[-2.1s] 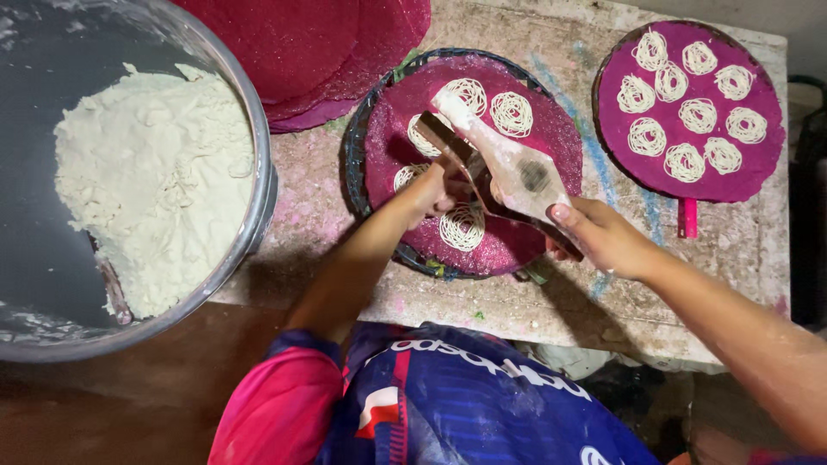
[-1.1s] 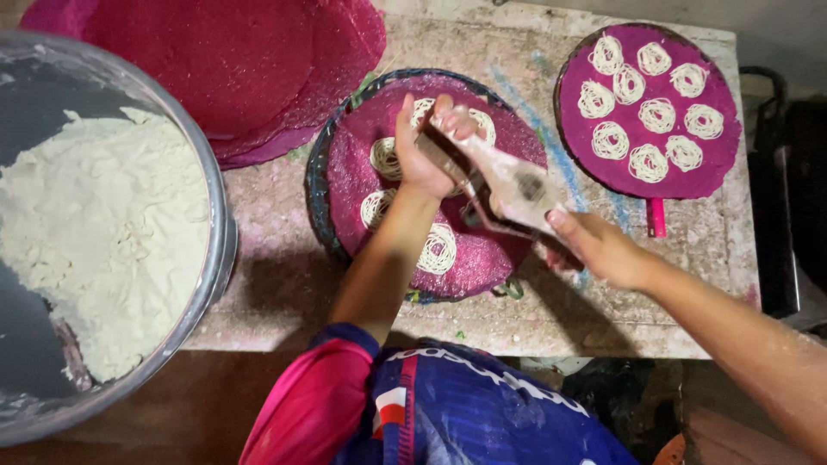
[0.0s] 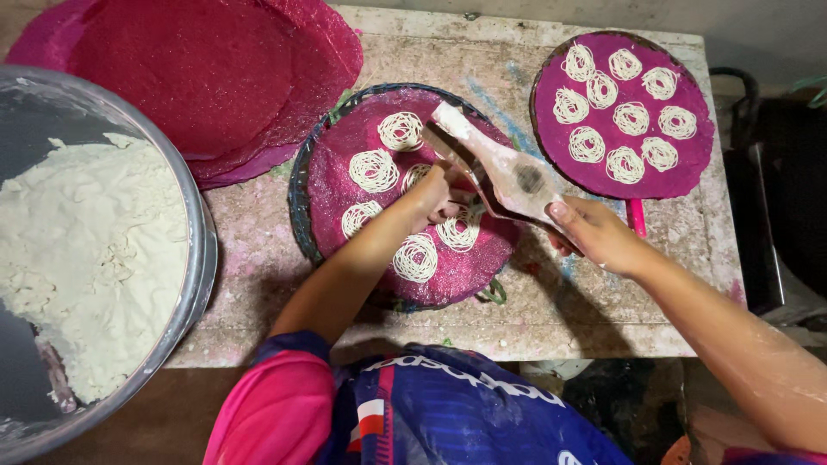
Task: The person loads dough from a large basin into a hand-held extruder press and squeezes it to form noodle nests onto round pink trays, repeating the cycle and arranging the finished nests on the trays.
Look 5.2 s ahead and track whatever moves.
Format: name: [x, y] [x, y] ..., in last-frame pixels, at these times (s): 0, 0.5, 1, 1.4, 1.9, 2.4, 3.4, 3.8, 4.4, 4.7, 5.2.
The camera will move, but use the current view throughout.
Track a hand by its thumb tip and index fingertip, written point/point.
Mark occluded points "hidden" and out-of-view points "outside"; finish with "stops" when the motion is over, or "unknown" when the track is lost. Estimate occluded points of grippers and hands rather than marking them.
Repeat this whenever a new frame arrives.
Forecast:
wooden hand-held noodle press: [513, 181] [518, 189] [511, 157] [512, 144] [531, 129] [555, 114] [576, 254] [548, 289] [536, 287] stops
left hand: [451, 159]/[478, 172] [420, 104]/[470, 106] [414, 65]/[443, 91] [414, 56]/[445, 76] [480, 79]/[500, 79] [475, 141]/[469, 120] [302, 240]/[290, 217] [327, 216]/[310, 198] [318, 198]/[304, 192] [313, 191]/[299, 185] [329, 176]/[321, 172]
right hand: [555, 206]/[555, 236] [571, 206]/[551, 250] [552, 173]/[557, 212] [550, 160]/[558, 202] [571, 150]/[564, 171] [584, 146]/[571, 174] [569, 287]/[600, 286] [555, 313]/[583, 303] [503, 176]/[513, 166] [500, 182]/[510, 173] [515, 167]/[520, 160]

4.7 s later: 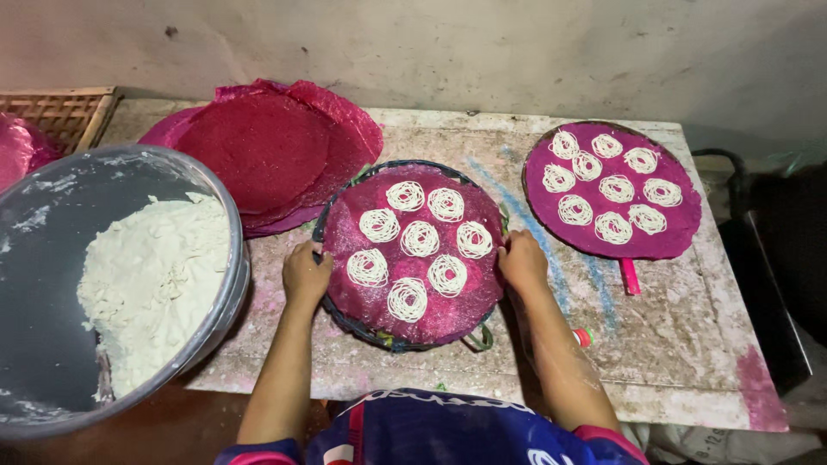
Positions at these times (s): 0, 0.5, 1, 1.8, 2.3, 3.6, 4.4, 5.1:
wooden hand-held noodle press: [519, 329] [519, 329] [519, 329] [545, 346] [575, 319] [578, 293] [263, 351] [110, 369]
pink mesh sheet with eight noodle nests: [413, 251] [426, 254] [648, 265] [659, 276] [659, 276] [659, 276] hidden hidden
dark red round mesh sheet: [252, 151] [252, 151] [252, 151] [252, 151] [251, 142] [404, 244] stops
left hand: [333, 245]/[323, 240] [346, 231]/[341, 229] [602, 204]/[595, 202] [370, 178]/[367, 167] [282, 164]/[281, 164] [481, 274]/[479, 267] [292, 369]/[295, 332] [96, 362]/[114, 352]
right hand: [494, 243]/[503, 235] [503, 228]/[508, 222] [762, 256]/[769, 250] [542, 397]/[570, 357] [557, 362]/[577, 330] [569, 338]/[585, 316] [332, 356]/[300, 326] [127, 379]/[131, 357]

